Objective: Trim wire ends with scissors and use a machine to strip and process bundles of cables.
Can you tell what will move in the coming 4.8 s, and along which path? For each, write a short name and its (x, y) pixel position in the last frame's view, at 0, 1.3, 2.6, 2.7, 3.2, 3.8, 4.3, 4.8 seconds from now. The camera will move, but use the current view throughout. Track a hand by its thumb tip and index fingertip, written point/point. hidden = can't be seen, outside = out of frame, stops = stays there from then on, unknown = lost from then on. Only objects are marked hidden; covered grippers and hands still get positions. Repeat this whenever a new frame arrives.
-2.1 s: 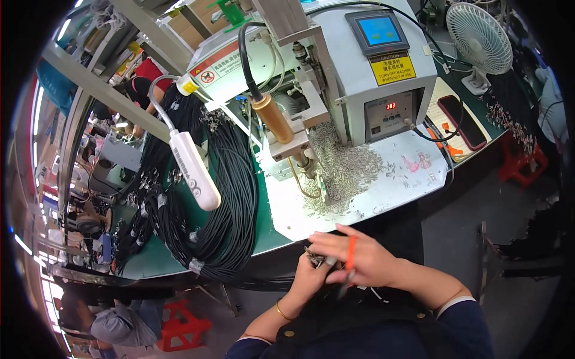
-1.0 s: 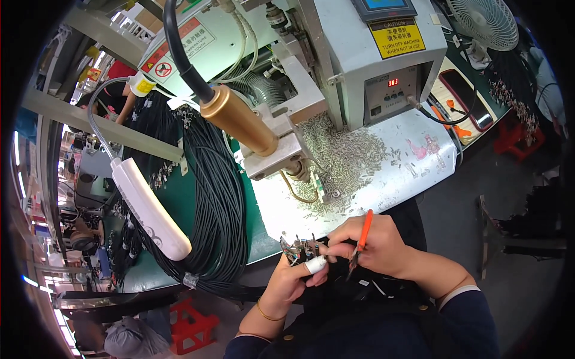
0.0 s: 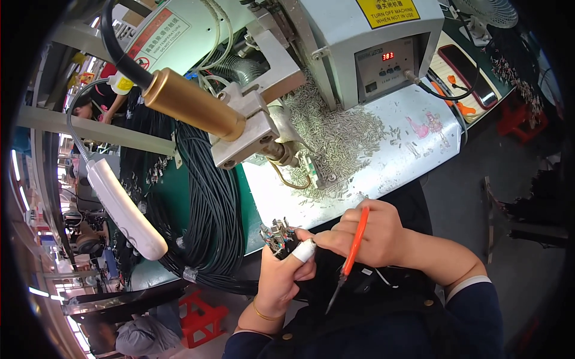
orange-handled scissors: (349, 264) (340, 250) (326, 161) (326, 161) (333, 173) (349, 210) (337, 249) (342, 257)
bundle of black cables with connector ends: (281, 241) (277, 242) (292, 219) (291, 220) (274, 199) (286, 250) (280, 230) (277, 234)
left hand: (310, 244)/(309, 239) (312, 242)/(305, 234) (292, 183)/(296, 175) (289, 181)/(296, 175) (294, 194)/(302, 190) (320, 240)/(317, 229) (305, 237)/(304, 230) (310, 237)/(303, 228)
right hand: (329, 238)/(324, 236) (325, 264)/(349, 257) (313, 168)/(325, 176) (313, 169)/(325, 173) (319, 185)/(325, 184) (329, 221)/(338, 226) (318, 234)/(323, 221) (331, 235)/(320, 216)

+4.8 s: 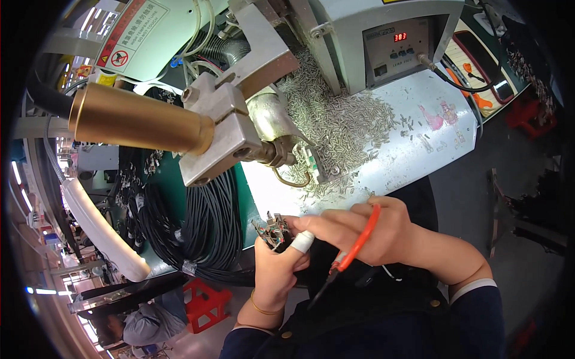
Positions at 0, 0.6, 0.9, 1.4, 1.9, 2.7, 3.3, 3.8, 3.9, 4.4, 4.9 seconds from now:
orange-handled scissors: (343, 260) (351, 267) (343, 265) (348, 242) (352, 227) (328, 155) (353, 194) (336, 239) (342, 229) (346, 224) (356, 219)
bundle of black cables with connector ends: (274, 233) (281, 237) (287, 250) (270, 249) (276, 204) (291, 219) (268, 213) (298, 241) (293, 243) stops
left hand: (310, 234)/(302, 225) (309, 241)/(309, 234) (319, 243)/(310, 233) (309, 245)/(301, 235) (308, 208)/(306, 201) (295, 179)/(295, 169) (303, 208)/(304, 193) (328, 246)/(330, 228) (326, 240)/(327, 224) (320, 233)/(321, 222) (323, 237)/(322, 229)
right hand: (333, 236)/(320, 216) (335, 241)/(322, 226) (334, 240)/(328, 232) (332, 254)/(348, 239) (335, 231)/(352, 234) (317, 165)/(327, 169) (334, 196)/(332, 183) (336, 230)/(325, 223) (339, 221)/(331, 214) (342, 220)/(337, 207) (336, 214)/(336, 198)

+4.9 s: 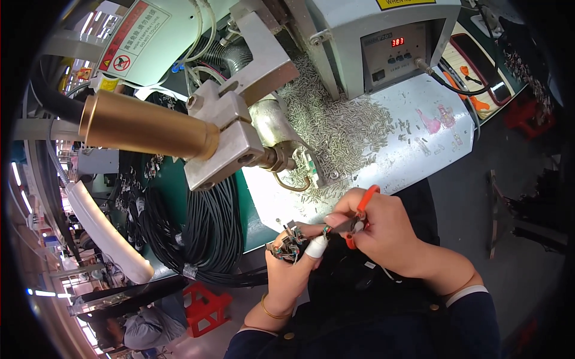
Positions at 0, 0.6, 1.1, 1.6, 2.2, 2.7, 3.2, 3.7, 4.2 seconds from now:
orange-handled scissors: (354, 223) (350, 256) (357, 232) (339, 241) (328, 156) (327, 158) (359, 199) (346, 234) (345, 211)
bundle of black cables with connector ends: (288, 245) (281, 236) (280, 238) (275, 231) (291, 224) (290, 225) (268, 227) (291, 243) (298, 264)
left hand: (321, 240)/(320, 233) (311, 244)/(306, 234) (317, 237)/(311, 230) (308, 229)/(302, 220) (292, 181)/(291, 174) (294, 183)/(295, 174) (297, 219)/(301, 209) (320, 256)/(325, 239) (315, 239)/(313, 233)
right hand: (334, 218)/(334, 202) (328, 234)/(327, 225) (327, 234)/(332, 230) (329, 246)/(350, 243) (315, 166)/(324, 168) (317, 168)/(322, 169) (347, 190)/(350, 179) (332, 238)/(326, 224) (322, 224)/(331, 240)

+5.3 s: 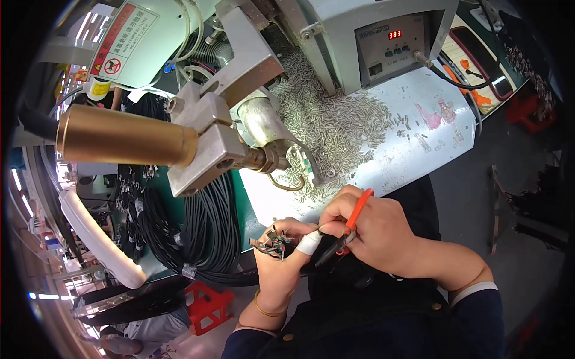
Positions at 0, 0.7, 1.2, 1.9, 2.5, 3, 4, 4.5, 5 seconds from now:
orange-handled scissors: (348, 232) (347, 235) (351, 226) (323, 159) (337, 172) (343, 215) (347, 246) (339, 243) (341, 242)
bundle of black cables with connector ends: (275, 244) (264, 249) (269, 214) (285, 222) (264, 203) (288, 248) (288, 258) (268, 248) (267, 228)
left hand: (317, 236)/(309, 229) (303, 236)/(295, 228) (303, 209)/(296, 203) (290, 185)/(287, 176) (293, 199)/(295, 189) (326, 243)/(324, 232) (315, 235)/(307, 227) (307, 239)/(295, 230) (305, 220)/(297, 214)
right hand: (331, 227)/(333, 221) (326, 249)/(350, 236) (331, 241)/(356, 241) (311, 169)/(322, 167) (320, 187)/(326, 188) (326, 211)/(338, 218) (330, 234)/(323, 224) (324, 256)/(349, 239) (324, 250)/(351, 259)

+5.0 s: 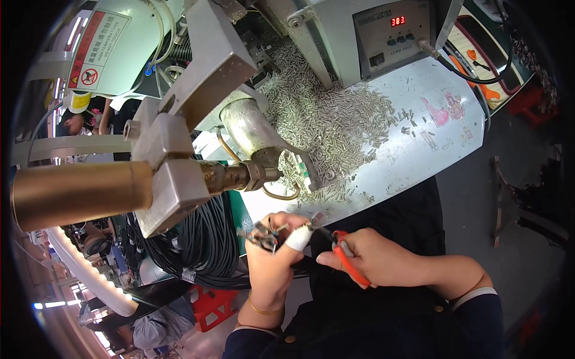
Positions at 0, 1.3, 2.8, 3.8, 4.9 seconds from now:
orange-handled scissors: (341, 249) (328, 163) (349, 212) (351, 271) (354, 229)
bundle of black cables with connector ends: (262, 237) (264, 201) (301, 275) (275, 247) (266, 216)
left hand: (303, 227)/(294, 220) (289, 195)/(289, 181) (309, 251)/(316, 237) (312, 245)/(304, 238) (298, 213)/(294, 204)
right hand: (324, 258)/(352, 266) (313, 178)/(319, 178) (327, 221)/(341, 242) (340, 235)/(326, 235) (329, 241)/(347, 244)

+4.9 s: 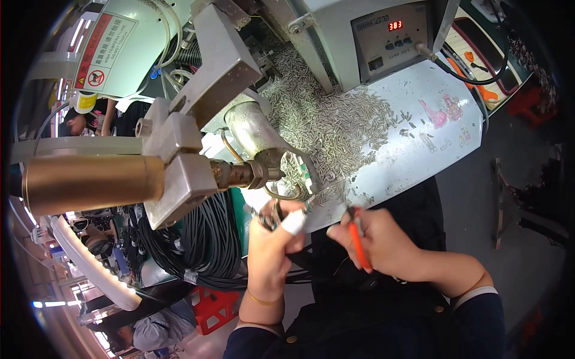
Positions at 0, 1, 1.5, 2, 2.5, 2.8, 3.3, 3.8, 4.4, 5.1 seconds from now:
orange-handled scissors: (354, 230) (321, 160) (378, 207) (345, 218) (343, 270) (344, 243) (340, 246) (352, 183) (322, 159) (362, 185)
bundle of black cables with connector ends: (268, 216) (281, 230) (261, 247) (283, 270) (269, 247) (285, 262) (268, 252) (264, 197) (280, 228) (262, 230)
left hand: (300, 214)/(296, 205) (283, 191)/(284, 175) (293, 228)/(293, 215) (310, 245)/(303, 245) (310, 246)/(302, 238) (319, 239)/(309, 232) (308, 242)/(299, 234) (291, 187)/(289, 183) (286, 193)/(282, 175) (300, 230)/(295, 203)
right hand: (330, 241)/(347, 245) (311, 174)/(320, 175) (337, 198)/(339, 189) (324, 240)/(325, 243) (339, 240)/(336, 236) (327, 235)/(327, 232) (329, 256)/(356, 247) (329, 189)/(340, 192) (312, 171)/(318, 171) (341, 196)/(344, 194)

